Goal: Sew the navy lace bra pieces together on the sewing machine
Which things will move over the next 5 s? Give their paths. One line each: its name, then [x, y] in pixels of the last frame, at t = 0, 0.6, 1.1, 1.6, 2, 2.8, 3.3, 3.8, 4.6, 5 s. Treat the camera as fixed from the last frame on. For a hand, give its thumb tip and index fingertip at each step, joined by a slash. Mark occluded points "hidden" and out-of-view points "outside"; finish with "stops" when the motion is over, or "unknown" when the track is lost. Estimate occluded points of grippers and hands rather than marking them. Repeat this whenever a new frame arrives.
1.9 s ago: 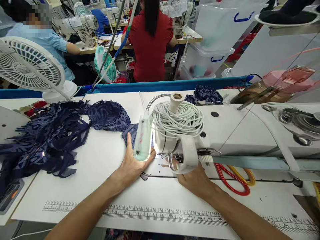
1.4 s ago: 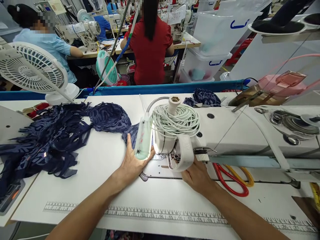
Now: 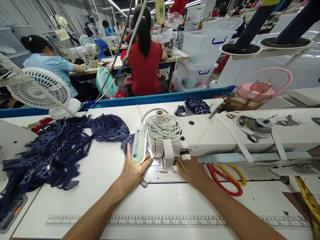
navy lace bra cup: [129, 144] [131, 147] [130, 148] [128, 185] [124, 185] [84, 221] [66, 239] [76, 237] outside outside
navy lace bra cup: [110, 128] [110, 128] [110, 128] [110, 128] [110, 128] [107, 128] [111, 128] [108, 209] [155, 227] [166, 226]
left hand: [144, 163]/[153, 162] [144, 158]/[147, 157] [140, 160]/[144, 161] [131, 191]/[134, 193] [125, 193]/[128, 193] [71, 210]/[79, 215] [64, 215]/[72, 218] [81, 205]/[84, 208] [146, 206]/[146, 210] [158, 208]/[156, 211]
right hand: [179, 159]/[175, 158] [176, 160]/[173, 160] [170, 171]/[164, 169] [137, 194]/[129, 193] [131, 194]/[133, 199] [107, 133]/[105, 133] [103, 127]/[107, 127] [83, 194]/[78, 193] [148, 205]/[149, 207] [161, 208]/[158, 203]

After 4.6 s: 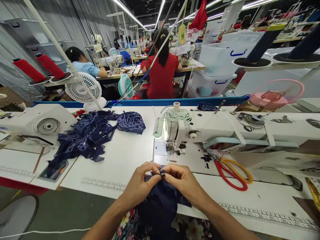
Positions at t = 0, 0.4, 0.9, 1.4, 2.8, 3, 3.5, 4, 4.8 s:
navy lace bra cup: [158, 202] [170, 203] [168, 200] [154, 197] [157, 176] [157, 175] [157, 172] stops
navy lace bra cup: [164, 197] [177, 201] [174, 198] [158, 192] [159, 173] [159, 172] [158, 169] stops
left hand: [160, 174]/[160, 178] [170, 177]/[168, 181] [168, 174]/[167, 180] [148, 186]/[150, 188] [163, 153]/[165, 154] [163, 152]/[164, 153] [163, 151]/[161, 153] [164, 149]/[162, 150] [163, 148]/[162, 149]
right hand: [162, 173]/[162, 177] [172, 176]/[169, 176] [172, 178]/[168, 175] [155, 187]/[152, 189] [173, 162]/[169, 159] [173, 161]/[168, 157] [173, 159]/[169, 153] [172, 160]/[169, 153] [189, 152]/[184, 155]

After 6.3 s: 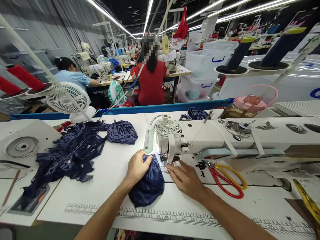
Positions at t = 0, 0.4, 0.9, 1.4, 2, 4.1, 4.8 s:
navy lace bra cup: [148, 185] [169, 231] outside outside outside [137, 149] [137, 149]
navy lace bra cup: [150, 182] [174, 237] outside outside outside [121, 146] [121, 146]
left hand: [150, 156]/[149, 158] [150, 191]/[161, 194] [176, 216]/[169, 224] [172, 210]/[171, 203] [184, 226]/[180, 215] [58, 146]/[57, 146] [62, 155]/[59, 160]
right hand: [172, 170]/[166, 168] [153, 196]/[164, 201] [169, 223]/[182, 230] [189, 213]/[189, 217] [192, 214]/[191, 216] unknown

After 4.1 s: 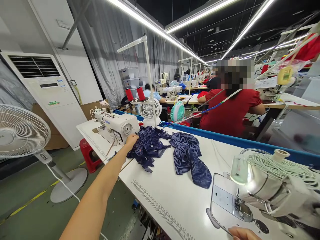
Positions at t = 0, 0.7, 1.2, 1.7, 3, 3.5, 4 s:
navy lace bra band: [135, 143] [160, 145] outside outside outside outside outside
left hand: [139, 136]/[137, 135] [165, 143]/[160, 145] [197, 219]/[205, 222] outside/[205, 216] [156, 229]/[169, 211] outside outside

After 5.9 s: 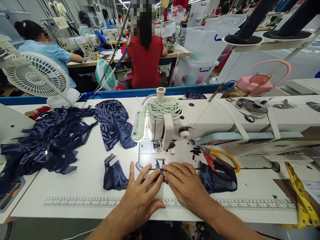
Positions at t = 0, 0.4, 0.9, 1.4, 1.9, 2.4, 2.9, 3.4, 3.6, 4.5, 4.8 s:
navy lace bra band: [161, 172] [161, 171] [161, 171] [162, 173] [167, 192] [173, 214] outside [175, 219] [176, 218] [175, 215] [176, 216]
left hand: [162, 201]/[163, 177] [162, 202]/[163, 178] [162, 201]/[163, 178] [155, 173]/[157, 177] [165, 193]/[162, 196] [175, 215]/[166, 219] outside [170, 223]/[171, 226] [171, 223]/[171, 227] [173, 222]/[173, 218] [174, 223]/[175, 222]
right hand: [170, 178]/[162, 174] [170, 179]/[163, 174] [170, 178]/[163, 175] [170, 179]/[164, 178] [171, 190]/[168, 176] [178, 216]/[176, 197] outside/[172, 216] [180, 220]/[181, 211] [181, 225]/[180, 215] [179, 219]/[176, 212] [178, 217]/[184, 213]

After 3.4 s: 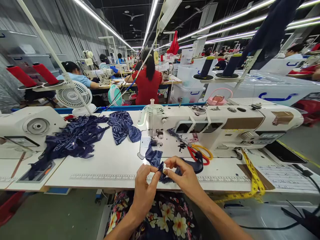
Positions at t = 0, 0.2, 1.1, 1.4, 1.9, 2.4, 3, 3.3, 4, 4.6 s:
navy lace bra band: [162, 170] [163, 169] [162, 168] [163, 169] [161, 164] [157, 165] [161, 164] [162, 166] [109, 172] [153, 153]
scissors with red and yellow handles: [194, 149] [194, 149] [194, 149] [194, 149] [194, 149] [190, 160] [185, 179] [184, 179] [212, 155] [211, 156]
left hand: [159, 171]/[160, 176] [160, 172]/[160, 176] [161, 171]/[162, 174] [161, 172]/[163, 175] [147, 164]/[145, 167] [157, 167]/[157, 173] [161, 165]/[161, 171] [162, 166]/[161, 171] [109, 164]/[108, 169] [120, 155]/[126, 157]
right hand: [164, 169]/[166, 166] [165, 170]/[165, 168] [163, 165]/[163, 168] [163, 165]/[168, 168] [178, 158]/[176, 157] unknown

